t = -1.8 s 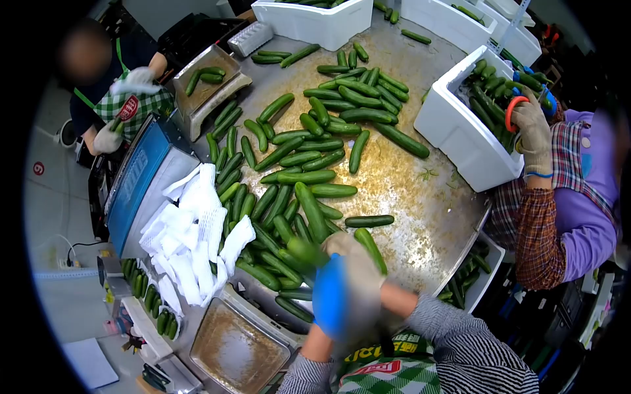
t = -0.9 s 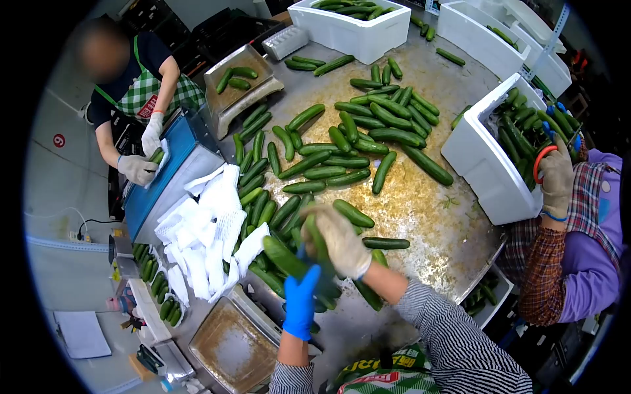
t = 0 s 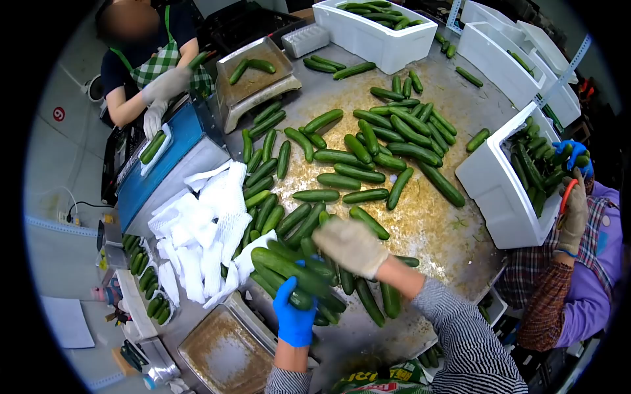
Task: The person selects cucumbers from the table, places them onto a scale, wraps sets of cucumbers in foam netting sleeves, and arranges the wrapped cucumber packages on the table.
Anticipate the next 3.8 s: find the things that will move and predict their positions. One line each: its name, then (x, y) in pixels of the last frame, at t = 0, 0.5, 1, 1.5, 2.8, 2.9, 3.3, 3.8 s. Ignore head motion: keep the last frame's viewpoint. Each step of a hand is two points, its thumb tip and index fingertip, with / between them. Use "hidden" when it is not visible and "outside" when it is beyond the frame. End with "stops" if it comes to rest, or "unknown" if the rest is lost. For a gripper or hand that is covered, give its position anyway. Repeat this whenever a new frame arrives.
green cucumber: hidden hidden hidden (207, 372) (225, 368) stops
green cucumber: (281, 266) (237, 326) (203, 365) (213, 369) (222, 359) stops
green cucumber: (299, 260) (255, 324) (216, 360) (209, 355) (223, 348) stops
left hand: (293, 282)/(301, 261) (268, 340)/(254, 325) (230, 371)/(220, 355) (217, 378)/(220, 364) outside outside outside outside
right hand: (322, 234)/(326, 234) (359, 165)/(358, 140) (325, 139)/(330, 131) (292, 172)/(294, 156) (296, 361)/(295, 352) (309, 363)/(309, 355) (292, 377)/(292, 369) (238, 358)/(230, 351)

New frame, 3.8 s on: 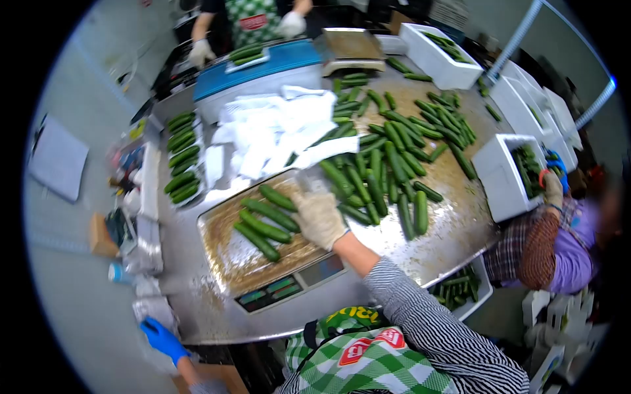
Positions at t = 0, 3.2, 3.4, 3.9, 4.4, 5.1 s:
green cucumber: hidden (416, 164) (331, 184) (280, 207) stops
clear plastic tray: (158, 315) hidden (202, 279) (196, 337) (308, 300) (256, 315)
white foam net sleeve: (327, 151) (327, 151) (327, 151) (324, 148) (330, 276) (257, 292)
left hand: (148, 318)/(145, 319) (199, 297)/(187, 298) (198, 298)/(203, 309) (211, 356)/(211, 357) (308, 312)/(306, 303) (267, 335)/(264, 332)
right hand: (301, 211)/(299, 199) (431, 174)/(424, 179) (355, 186)/(356, 179) (340, 144)/(343, 143) (339, 285)/(337, 276) (274, 328)/(264, 324)

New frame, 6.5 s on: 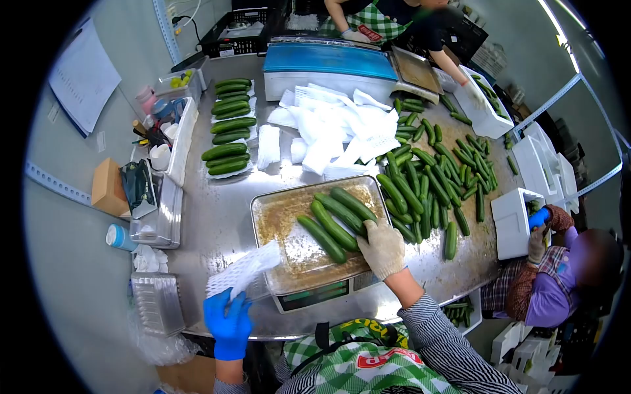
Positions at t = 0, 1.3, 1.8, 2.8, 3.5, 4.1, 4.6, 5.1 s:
green cucumber: (321, 238) (321, 238) (290, 254) (343, 224) (329, 248) (319, 265) (316, 261) (318, 259)
green cucumber: (333, 227) (333, 227) (301, 244) (369, 226) (312, 257) (324, 252) (321, 249) (318, 246)
green cucumber: (342, 214) (340, 210) (306, 231) (382, 222) (312, 238) (319, 233) (319, 233) (321, 222)
green cucumber: (355, 205) (339, 227) (339, 227) (339, 227) (339, 227) (344, 222) (330, 240) (322, 233)
clear plastic tray: (246, 278) (222, 279) (215, 285) (316, 251) (313, 258) (324, 256) (319, 252) (320, 250)
white foam net sleeve: (244, 270) (222, 271) (213, 277) (310, 247) (323, 246) (335, 246) hidden hidden
left hand: (243, 301)/(241, 294) (225, 304)/(217, 297) (219, 311)/(211, 304) (314, 271)/(322, 257) (309, 273)/(311, 264) (307, 270)/(294, 255) (310, 265)/(282, 240) (294, 267)/(277, 227)
right hand: (360, 238)/(368, 225) (347, 231)/(357, 217) (304, 269)/(313, 224) (390, 255)/(345, 218) (329, 277)/(321, 245) (361, 230)/(361, 209) (349, 244)/(347, 223) (340, 265)/(344, 229)

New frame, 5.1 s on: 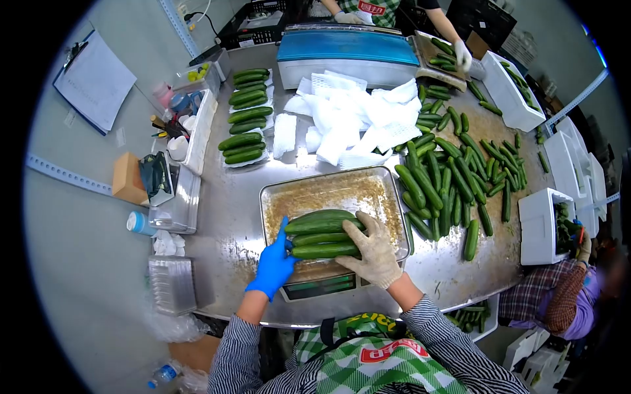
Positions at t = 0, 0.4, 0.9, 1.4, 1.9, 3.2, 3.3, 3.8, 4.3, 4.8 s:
green cucumber: (324, 251) (321, 255) (320, 251) (318, 249) (317, 247) (315, 250) (313, 252) (211, 187) (199, 150) (199, 150)
green cucumber: (321, 238) (318, 245) (318, 243) (318, 245) (317, 245) (324, 246) (325, 246) (233, 186) (246, 187) (244, 191)
green cucumber: (323, 215) (318, 219) (313, 218) (312, 220) (314, 219) (321, 222) (321, 222) (226, 167) (240, 173) (239, 178)
green cucumber: (321, 227) (316, 230) (319, 227) (319, 231) (317, 228) (322, 233) (322, 233) (226, 174) (240, 178) (239, 182)
clear plastic tray: (323, 243) (321, 247) (323, 246) (322, 249) (321, 248) (325, 250) (326, 250) (235, 187) (246, 185) (243, 188)
left hand: (299, 257)/(283, 217) (296, 271)/(275, 232) (295, 265)/(286, 246) (293, 251)/(288, 243) (290, 240)/(290, 247) (290, 243)/(289, 227) (292, 239)/(289, 225) (199, 186)/(199, 177) (216, 181)/(216, 176) (213, 152)/(209, 145)
right hand: (341, 260)/(346, 223) (346, 237)/(348, 215) (350, 236)/(352, 219) (347, 237)/(347, 215) (346, 238)/(348, 218) (352, 228)/(360, 215) (349, 226)/(355, 217) (241, 158)/(253, 154) (252, 165)/(256, 164) (253, 137)/(256, 130)

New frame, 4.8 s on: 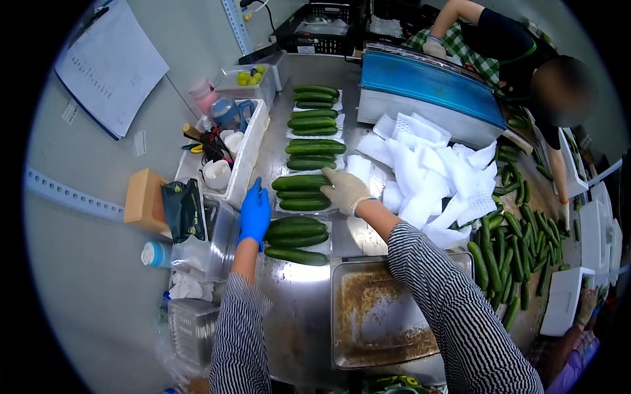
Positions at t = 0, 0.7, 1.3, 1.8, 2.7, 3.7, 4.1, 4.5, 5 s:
green cucumber: (296, 256) (296, 256) (296, 256) (296, 256) (247, 317) (276, 266) (285, 264) (283, 267) (279, 258)
green cucumber: (296, 230) (296, 230) (296, 230) (296, 230) (296, 230) (284, 235) (289, 233) (289, 241) (287, 242)
left hand: (265, 191)/(259, 178) (284, 195)/(281, 193) (280, 185)/(272, 197) (268, 199)/(264, 199) (261, 293)/(257, 280) (269, 269)/(267, 254) (282, 266)/(279, 250) (276, 273)/(273, 256) (275, 269)/(266, 252)
right hand: (324, 186)/(326, 175) (331, 184)/(331, 174) (329, 185)/(329, 172) (325, 191)/(324, 173) (285, 301)/(282, 285) (299, 239)/(292, 221) (307, 238)/(315, 224) (308, 242)/(311, 226) (308, 238)/(312, 229)

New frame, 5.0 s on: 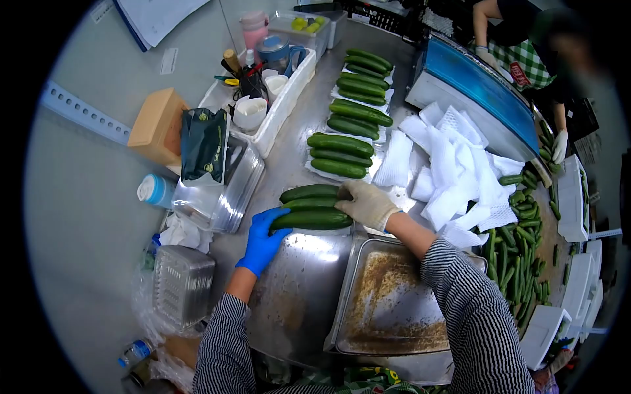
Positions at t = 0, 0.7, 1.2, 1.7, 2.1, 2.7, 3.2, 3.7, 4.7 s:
green cucumber: (311, 220) (321, 198) (329, 210) (330, 208) (339, 204) stops
green cucumber: (320, 213) (320, 213) (327, 233) (335, 219) stops
clear plastic tray: (314, 212) (314, 212) (326, 223) (325, 217) (341, 209) stops
pair of green cucumbers: hidden hidden hidden hidden hidden hidden (506, 270) (511, 269) (456, 297)
left hand: (290, 231)/(286, 211) (299, 212)/(298, 195) (316, 246)/(325, 194) (309, 238)/(327, 195) (311, 221)/(326, 173) (473, 269)/(494, 239) (517, 261)/(503, 254) (522, 272)/(509, 256) (474, 282)/(454, 270)
right hand: (339, 204)/(343, 195) (355, 210)/(358, 193) (344, 224)/(348, 210) (401, 235)/(403, 213) (501, 327)/(507, 313) (517, 290)/(527, 283) (523, 283)/(522, 282) (528, 290)/(522, 287) (494, 318)/(504, 308)

